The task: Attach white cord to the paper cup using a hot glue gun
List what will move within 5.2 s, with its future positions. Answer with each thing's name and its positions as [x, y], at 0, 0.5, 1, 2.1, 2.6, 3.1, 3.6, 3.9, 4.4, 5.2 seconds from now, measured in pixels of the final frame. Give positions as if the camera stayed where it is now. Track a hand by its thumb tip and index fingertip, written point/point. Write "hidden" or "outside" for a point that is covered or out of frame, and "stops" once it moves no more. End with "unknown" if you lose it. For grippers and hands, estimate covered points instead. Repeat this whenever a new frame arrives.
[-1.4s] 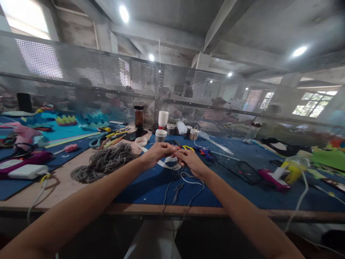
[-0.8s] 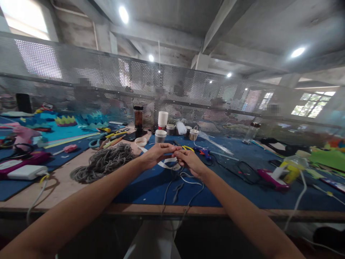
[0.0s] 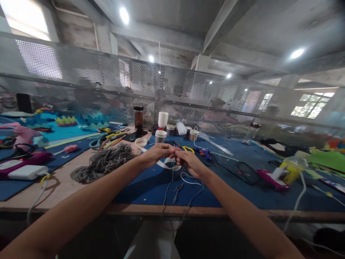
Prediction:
right hand: [176, 152]/[177, 162] [174, 156]/[174, 159] [175, 156]/[172, 160] stops

